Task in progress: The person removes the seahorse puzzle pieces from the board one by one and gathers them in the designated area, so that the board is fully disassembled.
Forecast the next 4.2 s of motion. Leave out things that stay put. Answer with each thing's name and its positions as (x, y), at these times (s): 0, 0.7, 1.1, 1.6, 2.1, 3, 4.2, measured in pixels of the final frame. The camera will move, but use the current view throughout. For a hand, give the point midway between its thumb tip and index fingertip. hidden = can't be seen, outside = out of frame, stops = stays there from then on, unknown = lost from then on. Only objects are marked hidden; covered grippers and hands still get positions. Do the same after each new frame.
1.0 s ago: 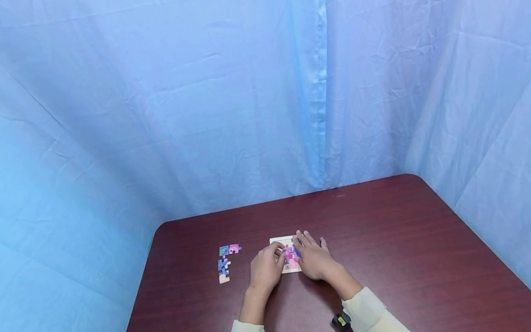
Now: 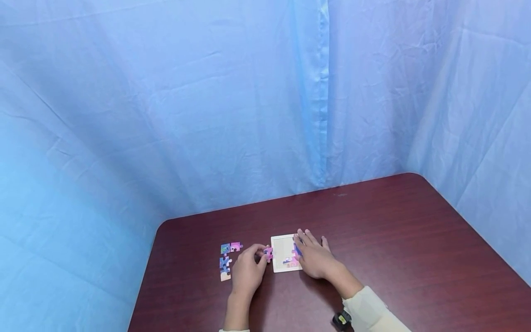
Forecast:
magenta center puzzle piece: (268, 253) (250, 254) (242, 258) (238, 258) (237, 259) hidden (235, 260)
left hand: (270, 251) (251, 252) (243, 254) (238, 252) (236, 252) (244, 252) (287, 257)

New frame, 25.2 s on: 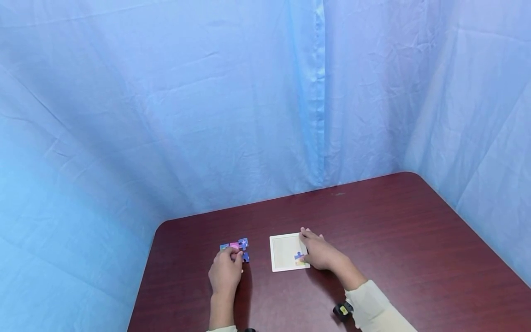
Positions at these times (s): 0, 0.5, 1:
left hand: (245, 251) (253, 248) (288, 253)

